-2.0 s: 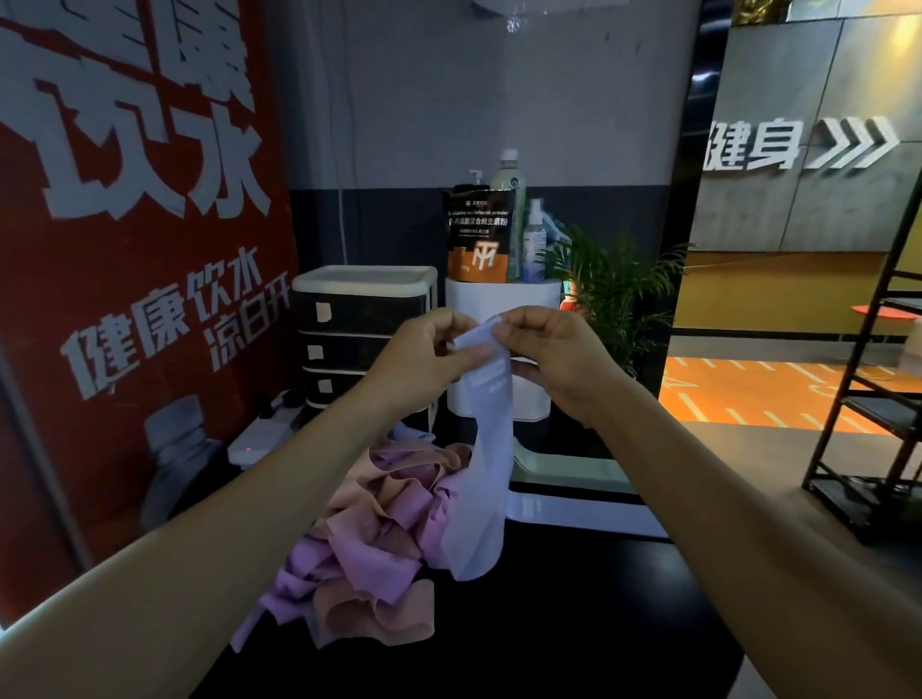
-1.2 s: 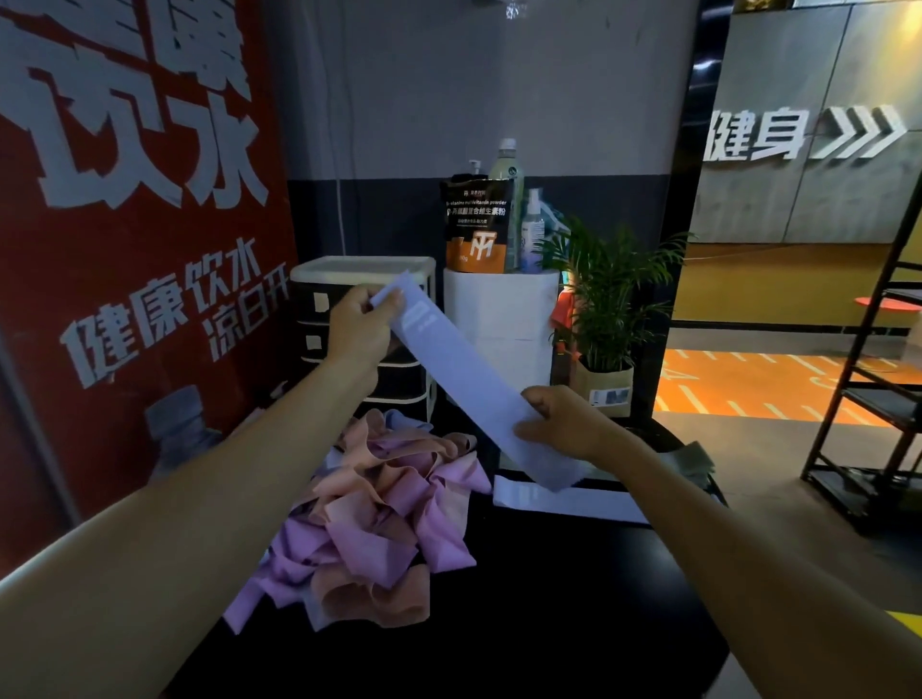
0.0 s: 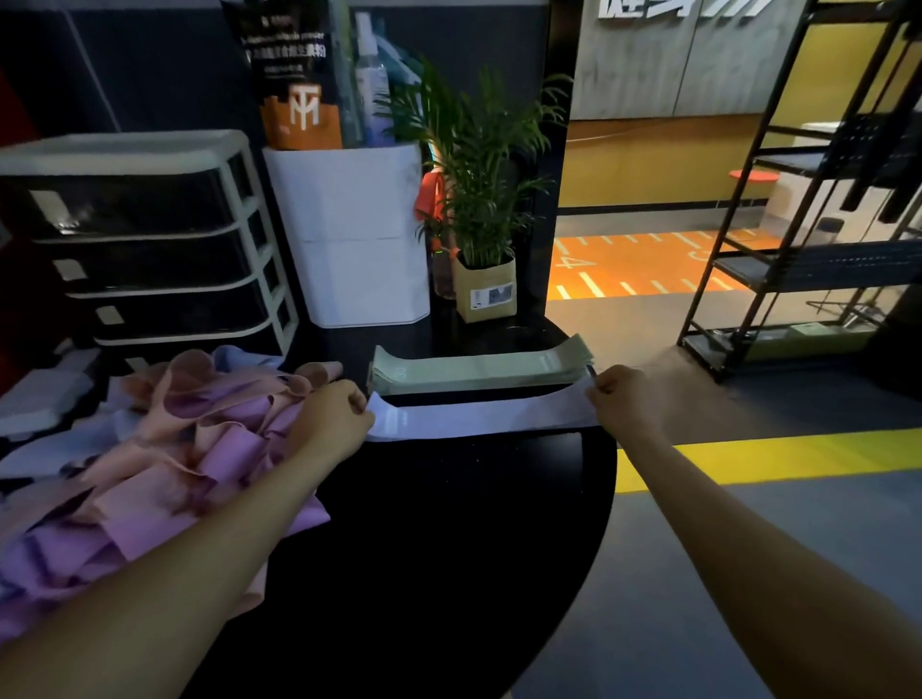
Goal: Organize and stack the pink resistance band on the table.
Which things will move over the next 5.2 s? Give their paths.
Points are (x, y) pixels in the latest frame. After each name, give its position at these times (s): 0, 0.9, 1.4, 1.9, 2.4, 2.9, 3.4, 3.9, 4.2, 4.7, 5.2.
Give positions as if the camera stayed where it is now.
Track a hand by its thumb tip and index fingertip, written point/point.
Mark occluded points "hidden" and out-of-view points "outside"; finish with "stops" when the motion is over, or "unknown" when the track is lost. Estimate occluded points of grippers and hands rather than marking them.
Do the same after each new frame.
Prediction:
lavender resistance band: (60, 450) (60, 450) (60, 450) (60, 450) (60, 450) (75, 438) (77, 415) (28, 288) (39, 258) (135, 404) (151, 428)
left hand: (363, 413)/(363, 412) (369, 436)/(366, 405) (360, 434)/(364, 408) (366, 436)/(370, 411) (268, 411)/(289, 390) (75, 451)/(78, 425) (62, 423)/(56, 401) outside outside outside outside
right hand: (592, 392)/(589, 396) (472, 427)/(466, 408) (478, 424)/(467, 413) (480, 423)/(470, 410) (343, 393)/(333, 378) (135, 390)/(138, 387) (169, 398)/(163, 388) (116, 329)/(135, 346) (94, 222)/(64, 208) (201, 214)/(205, 209) (227, 284)/(237, 286)

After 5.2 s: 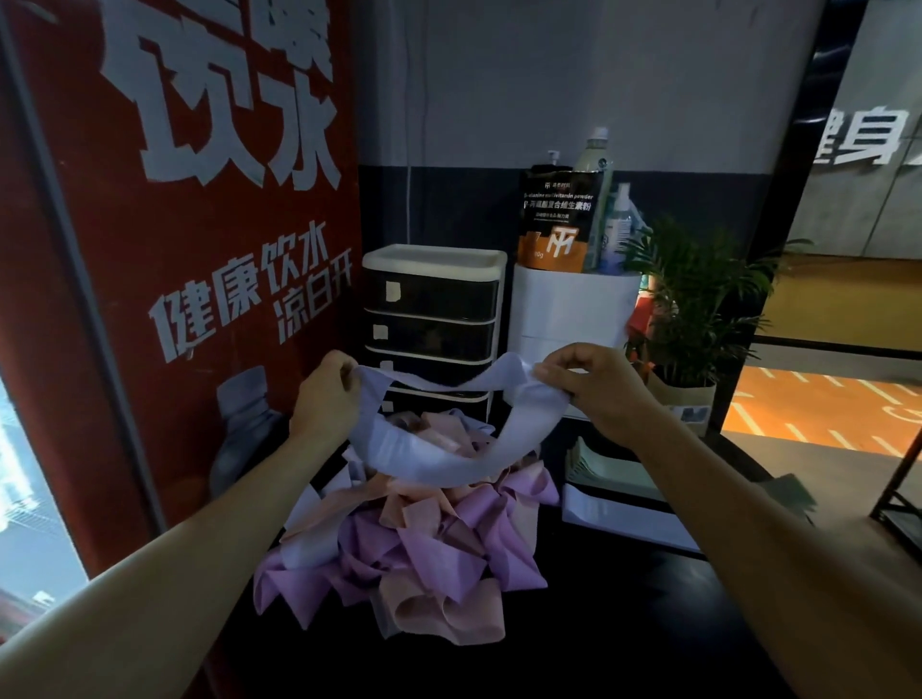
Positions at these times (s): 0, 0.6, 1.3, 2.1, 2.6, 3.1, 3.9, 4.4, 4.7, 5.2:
lavender resistance band: (454, 464) (488, 464) (501, 370) (612, 401) (680, 469) (723, 500) (723, 531) (730, 532) (723, 532) (696, 526)
left hand: (352, 367)/(355, 373) (419, 409)/(426, 392) (501, 375)/(491, 369) (484, 413)/(489, 418) (566, 400)/(559, 435) (584, 443)/(573, 459) (585, 486)/(571, 494) (594, 516)/(590, 484) (586, 519)/(589, 498) (584, 514)/(582, 495)
right hand: (533, 370)/(540, 374) (535, 378)/(540, 384) (569, 275)/(566, 275) (718, 352)/(713, 354) (776, 435)/(769, 441) (823, 485)/(814, 491) (815, 544)/(817, 548) (720, 540)/(715, 511) (714, 544)/(696, 526) (650, 536)/(648, 491)

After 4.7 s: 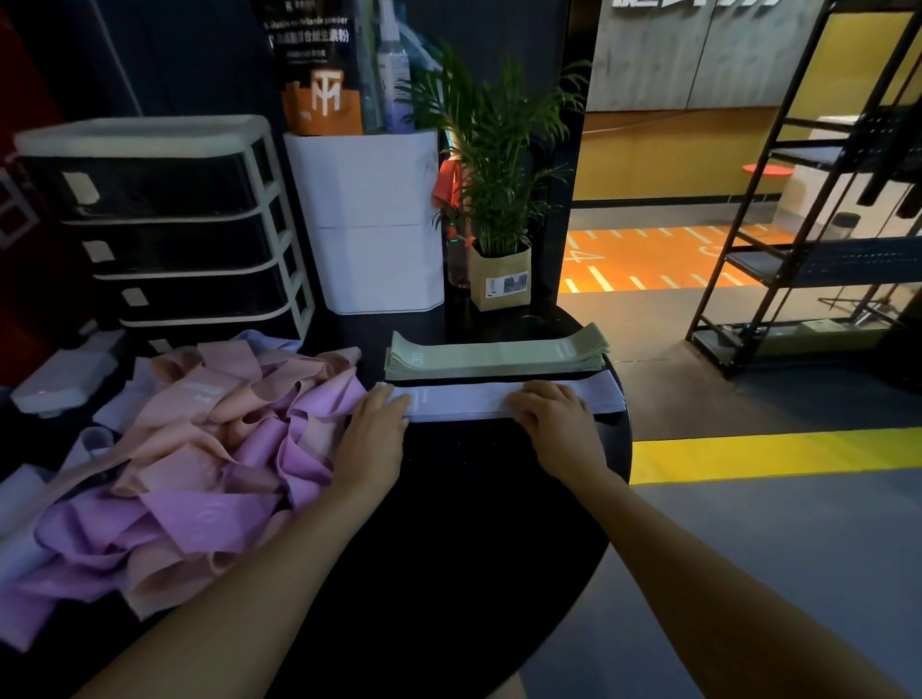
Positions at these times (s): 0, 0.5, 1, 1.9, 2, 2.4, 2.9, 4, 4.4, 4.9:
lavender resistance band: (490, 401) (459, 402) (436, 406) (314, 438) stops
lavender resistance band: (26, 536) (26, 536) (26, 536) (26, 536) (26, 536) (62, 531) (25, 412) (133, 274) (179, 346) (129, 246)
left hand: (400, 415)/(405, 393) (396, 411)/(397, 391) (387, 415)/(391, 390) (90, 424)/(96, 401) (56, 444)/(59, 420) (74, 461)/(72, 447) (43, 371)/(55, 381) (125, 233)/(110, 254) (190, 298)/(194, 305) (126, 223)/(97, 220)
right hand: (518, 406)/(505, 393) (462, 414)/(462, 370) (459, 414)/(457, 377) (192, 398)/(187, 376) (152, 409)/(145, 395) (139, 429)/(144, 429) (166, 412)/(150, 415) (225, 240)/(230, 259) (234, 241)/(222, 229) (247, 206)/(253, 214)

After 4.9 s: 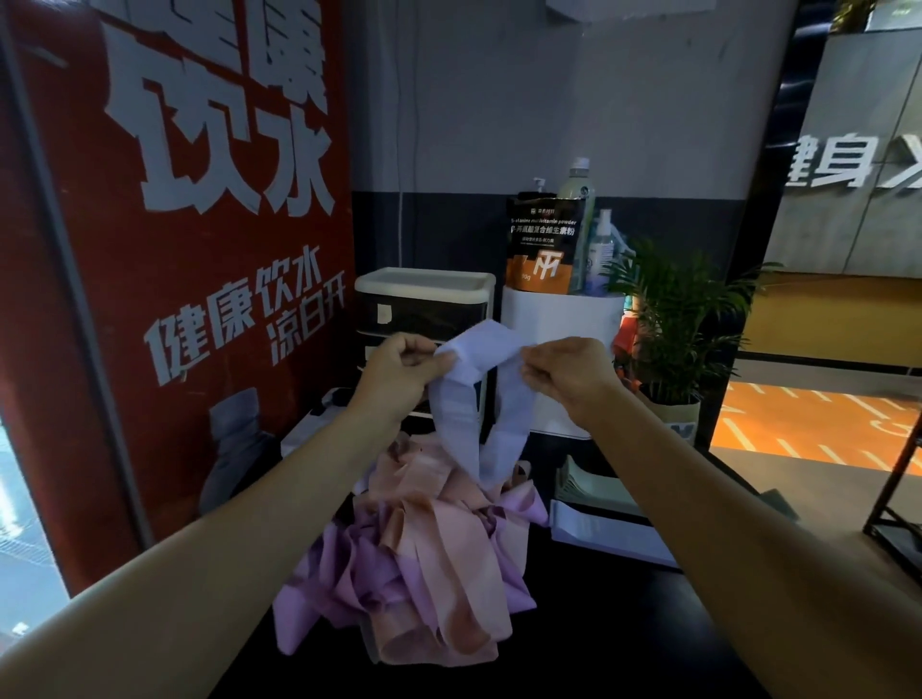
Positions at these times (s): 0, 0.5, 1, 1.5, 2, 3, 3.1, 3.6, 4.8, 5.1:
lavender resistance band: (480, 375) (521, 401) (550, 402) (594, 380) (635, 440) (674, 547) (666, 545) (655, 544) (654, 545) (702, 552)
left hand: (454, 353)/(440, 350) (515, 307)/(518, 322) (546, 289)/(551, 290) (580, 287)/(582, 277) (527, 375)/(527, 369) (562, 517)/(553, 495) (565, 519)/(553, 493) (559, 531)/(549, 496) (564, 516)/(563, 490) (541, 476)/(543, 454)
right hand: (522, 350)/(523, 356) (536, 322)/(531, 329) (543, 357)/(562, 350) (581, 413)/(581, 391) (732, 490)/(731, 502) (808, 556)/(810, 538) (755, 541)/(762, 521) (674, 556)/(672, 533) (672, 552)/(662, 527) (595, 501)/(588, 477)

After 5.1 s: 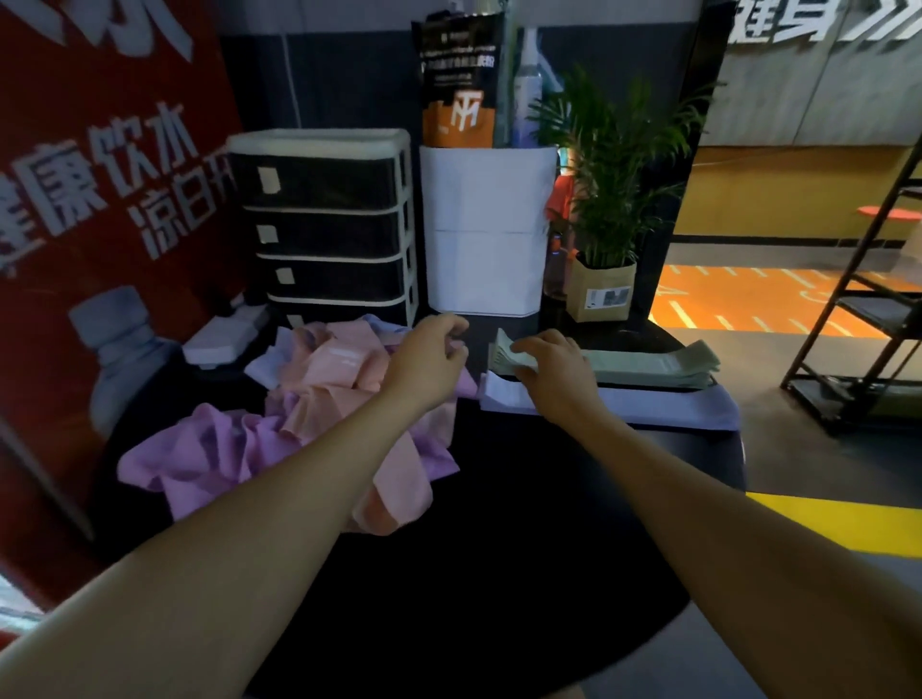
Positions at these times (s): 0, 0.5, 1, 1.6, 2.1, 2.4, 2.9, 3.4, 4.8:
lavender resistance band: (386, 327) (386, 327) (375, 323) (356, 238) (389, 246) (399, 202) (426, 261) (413, 332) (424, 365)
left hand: (460, 345)/(464, 322) (331, 317)/(330, 294) (325, 326)/(320, 310) (321, 259)/(305, 214) (371, 201)/(355, 147) (369, 210)/(356, 142) (351, 229)/(352, 260) (330, 285)/(297, 315) (321, 339)/(333, 312)
right hand: (519, 364)/(514, 343) (409, 318)/(411, 306) (388, 327)/(395, 328) (360, 188)/(344, 182) (390, 112)/(377, 106) (451, 181)/(450, 189) (478, 253)/(519, 282) (552, 279)/(556, 288) (591, 311)/(562, 298)

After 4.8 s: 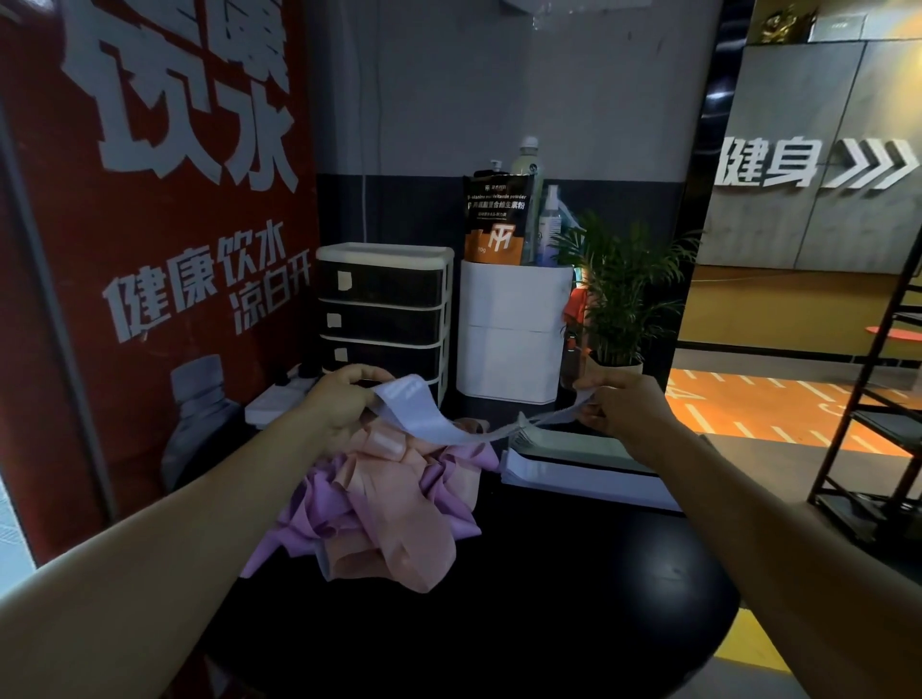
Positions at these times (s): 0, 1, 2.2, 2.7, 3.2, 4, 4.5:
lavender resistance band: (461, 432) (500, 452) (577, 406) (593, 410) (599, 430) (607, 485) (604, 482)
left hand: (378, 406)/(392, 385) (406, 391)/(412, 374) (560, 312)/(567, 296) (521, 309)/(525, 300) (489, 383)/(490, 380) (505, 450)/(505, 445) (523, 475)/(519, 447)
right hand: (600, 399)/(576, 387) (606, 468)/(597, 460) (564, 321)/(573, 310) (613, 444)/(622, 444) (701, 458)/(695, 454) (717, 475)/(722, 460) (624, 490)/(623, 471)

